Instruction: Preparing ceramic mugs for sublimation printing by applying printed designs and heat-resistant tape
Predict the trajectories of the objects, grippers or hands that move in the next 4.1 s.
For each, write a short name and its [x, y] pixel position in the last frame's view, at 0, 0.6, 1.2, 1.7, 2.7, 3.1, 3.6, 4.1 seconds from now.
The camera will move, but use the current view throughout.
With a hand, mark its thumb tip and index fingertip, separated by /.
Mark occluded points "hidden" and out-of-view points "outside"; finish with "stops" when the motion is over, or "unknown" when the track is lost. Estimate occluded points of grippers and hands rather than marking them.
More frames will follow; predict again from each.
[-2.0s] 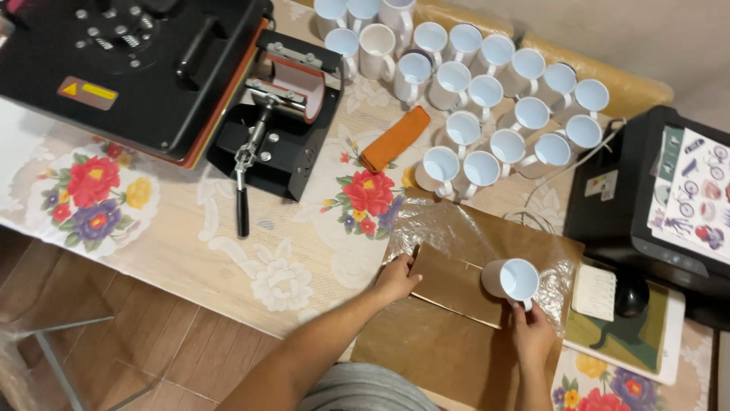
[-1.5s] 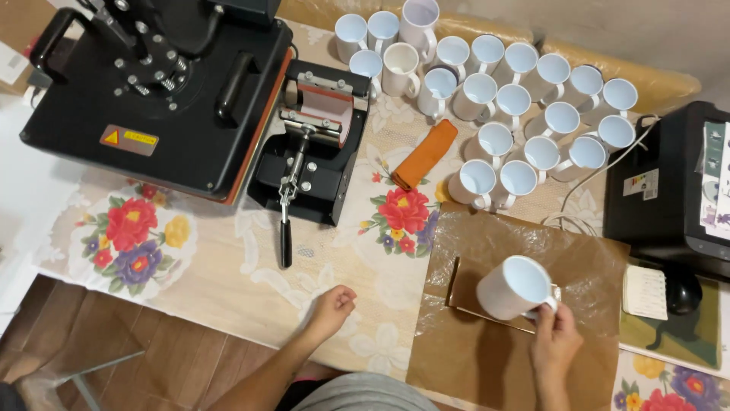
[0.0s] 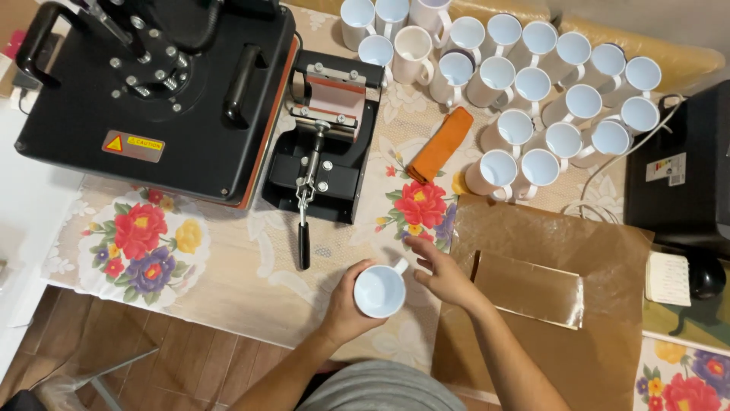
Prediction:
white ceramic mug: [380, 291] [370, 288] [372, 277] [387, 277] [358, 251] [363, 265] [378, 276] [376, 249]
orange cloth: [440, 145] [447, 136] [479, 289] [455, 267] [635, 304] [428, 302] [452, 249] [447, 253]
left hand: [390, 314]/[368, 263] [380, 309]/[355, 259] [382, 304]/[361, 243] [381, 309]/[398, 250] [375, 269]/[335, 216] [385, 293]/[349, 229] [377, 305]/[405, 242] [369, 276]/[402, 226]
right hand: [418, 275]/[404, 240] [438, 133]/[460, 115] [480, 291]/[481, 253] [405, 290]/[398, 290] [662, 257]/[628, 224] [490, 359]/[442, 320] [395, 281]/[387, 278] [387, 260]/[383, 260]

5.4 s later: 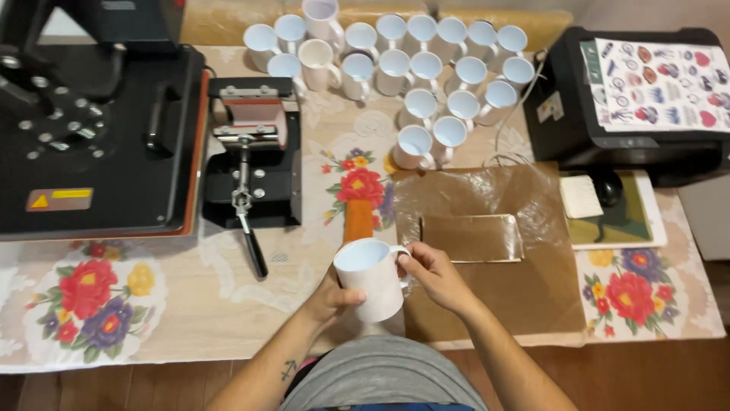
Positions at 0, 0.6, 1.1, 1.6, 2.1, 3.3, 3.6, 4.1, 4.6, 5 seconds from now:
white ceramic mug: [371, 279] [503, 251] [455, 231] [409, 234] [416, 234] [407, 221] [407, 222] [401, 229] stops
brown Teflon strip: [471, 239] [467, 240] [419, 224] [399, 227] [398, 237] [350, 230] stops
left hand: [378, 296]/[369, 244] [430, 241]/[421, 240] [384, 225]/[380, 229] [401, 247]/[400, 238] [369, 238]/[371, 218] [416, 226]/[362, 181] [415, 230]/[360, 184] [378, 219]/[377, 187] [381, 224]/[376, 190] [371, 229]/[381, 193]
right hand: [401, 257]/[396, 264] [523, 249]/[527, 262] [475, 229]/[472, 238] [403, 237]/[421, 244] [407, 235]/[432, 244] [426, 249]/[424, 239] [420, 253]/[421, 242] [411, 269]/[418, 236] [424, 264]/[413, 259] [416, 273]/[422, 244]

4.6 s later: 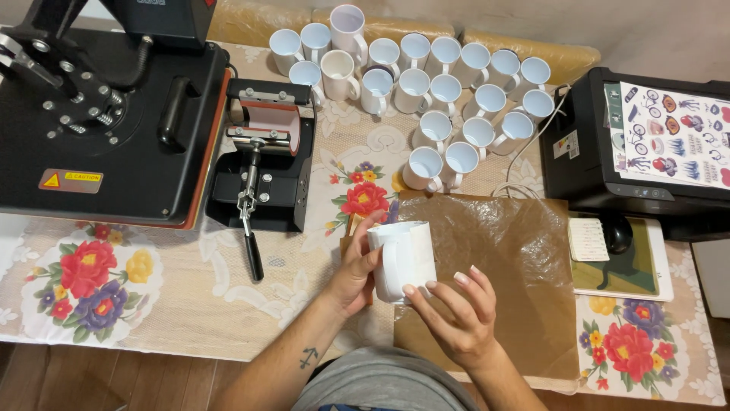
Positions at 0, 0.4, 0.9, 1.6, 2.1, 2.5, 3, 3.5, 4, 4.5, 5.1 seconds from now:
white ceramic mug: [403, 261] [400, 265] [393, 252] [399, 261] [391, 258] [391, 250] [378, 243] [368, 247] [363, 249] [370, 247] [389, 260]
brown Teflon strip: [347, 247] [347, 247] [357, 253] [367, 258] [377, 249] [376, 243] [375, 251] [385, 235] [391, 242] [399, 242] [413, 233]
left hand: [382, 251]/[382, 213] [371, 256]/[387, 216] [400, 252]/[365, 208] [352, 260]/[342, 257] [388, 250]/[373, 253] [388, 254]/[373, 232] [386, 271]/[386, 230] [383, 285]/[381, 250] [395, 287]/[397, 262] [394, 286]/[369, 220] [392, 282]/[408, 247]
right hand: [420, 299]/[409, 292] [411, 307]/[420, 278] [410, 283]/[418, 265] [411, 261]/[413, 268] [394, 256]/[397, 257] [402, 258]/[399, 257] [405, 265]/[403, 256] [402, 283]/[404, 272] [411, 288]/[406, 273] [400, 289]/[417, 269] [426, 271]/[417, 269]

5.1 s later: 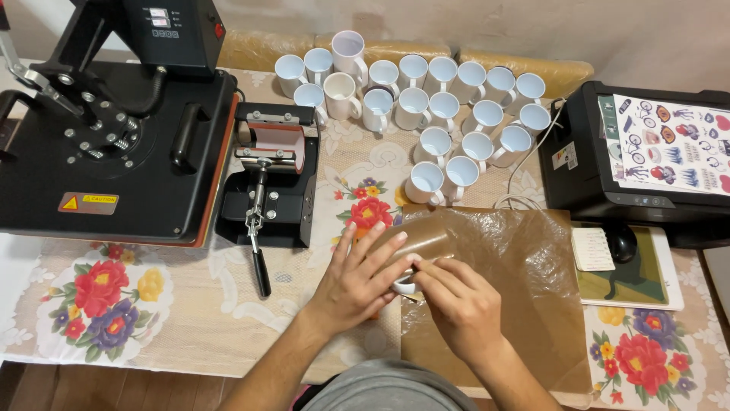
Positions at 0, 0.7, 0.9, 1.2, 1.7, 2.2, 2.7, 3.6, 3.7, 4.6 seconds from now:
white ceramic mug: [391, 268] [395, 275] [395, 280] [394, 251] [394, 255] [416, 275] [400, 258] [363, 292] [356, 316] [356, 360]
brown Teflon strip: [413, 242] [411, 249] [405, 252] [406, 273] [395, 272] [414, 276] [393, 219] [370, 331] [392, 293] outside
tan paper strip: [411, 297] [411, 297] [411, 297] [411, 297] [411, 297] [383, 264] [392, 265] [364, 268] [366, 300] [360, 348]
left hand: [395, 291]/[408, 256] [400, 296]/[399, 265] [401, 299]/[405, 270] [406, 287]/[332, 224] [404, 284]/[382, 223] [371, 261]/[363, 264] [384, 271]/[365, 255] [385, 334]/[350, 254] [371, 364]/[342, 268] [366, 344]/[345, 299]
right hand: [426, 277]/[418, 276] [418, 299]/[414, 278] [421, 287]/[416, 279] [422, 272]/[433, 263] [416, 271]/[427, 252] [430, 280]/[437, 279] [412, 268]/[418, 261] [405, 312]/[410, 302] [403, 331]/[412, 324] [414, 355]/[421, 346]

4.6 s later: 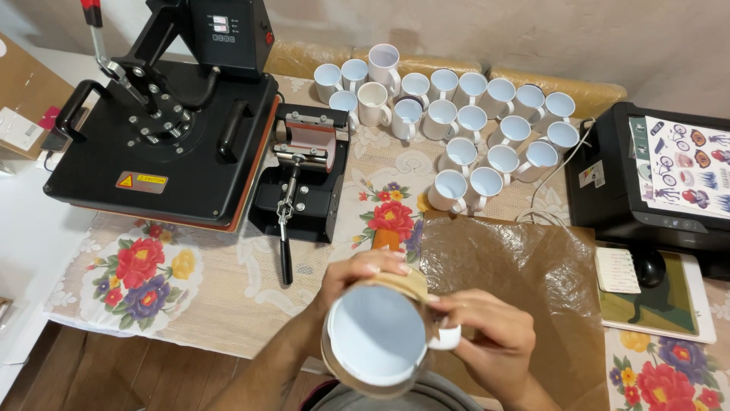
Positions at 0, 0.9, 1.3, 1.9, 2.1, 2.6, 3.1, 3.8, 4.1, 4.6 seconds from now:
white ceramic mug: [378, 331] [388, 307] [406, 313] [410, 303] [371, 282] [194, 230] [219, 204] [337, 137] [340, 146] [329, 145]
brown Teflon strip: [371, 386] [383, 357] [411, 366] [444, 281] [400, 259] [173, 257] [210, 227] [331, 127] [334, 136] [324, 137]
tan paper strip: [397, 283] [402, 257] [421, 260] [427, 264] [380, 244] [115, 238] [175, 213] [332, 143] [332, 151] [324, 152]
mug press lever with black grip: [285, 261] [285, 261] [285, 261] [285, 261] [285, 261] hidden hidden [303, 273] [306, 279] [310, 281]
left hand: [388, 318]/[373, 273] [399, 321]/[382, 256] [413, 325]/[400, 263] [426, 348]/[393, 250] [393, 328]/[358, 242] [221, 288]/[230, 193] [261, 252]/[247, 193] [293, 278]/[297, 266] [296, 279]/[300, 277] [298, 281]/[300, 280]
right hand: [433, 333]/[440, 326] [440, 309]/[450, 317] [449, 326]/[460, 315] [445, 310]/[455, 304] [417, 301]/[425, 293] [309, 283]/[320, 270] [312, 269]/[324, 252] [387, 163]/[397, 157] [380, 166]/[384, 162] [367, 168]/[371, 162]

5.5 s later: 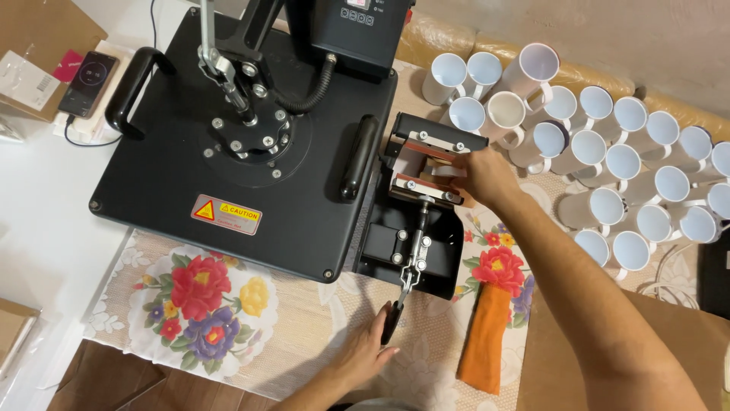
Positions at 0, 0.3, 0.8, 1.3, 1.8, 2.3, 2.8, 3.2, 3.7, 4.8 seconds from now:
white ceramic mug: [439, 171] [426, 167] [422, 165] [430, 166] stops
brown Teflon strip: [433, 169] [419, 165] [416, 165] [427, 166] stops
tan paper strip: [443, 183] [427, 178] hidden hidden hidden hidden hidden hidden hidden hidden
mug press lever with black grip: [391, 322] [393, 322] [394, 353] [415, 327] [443, 242] [440, 248] stops
left hand: [400, 352]/[388, 303] [382, 343]/[392, 311] [400, 380]/[397, 344] [440, 353]/[420, 303] [473, 249]/[428, 263] [428, 237]/[426, 221] [397, 88]/[383, 35] [405, 88]/[385, 31] [403, 179]/[396, 111] [540, 355]/[545, 294]
right hand: [454, 183]/[460, 175] [437, 179]/[443, 173] [435, 174]/[435, 168] [452, 159]/[455, 143] [494, 193]/[495, 178] [474, 220]/[478, 206] [508, 312]/[525, 298] [512, 313]/[526, 298] [504, 318]/[515, 303] outside/[560, 386]

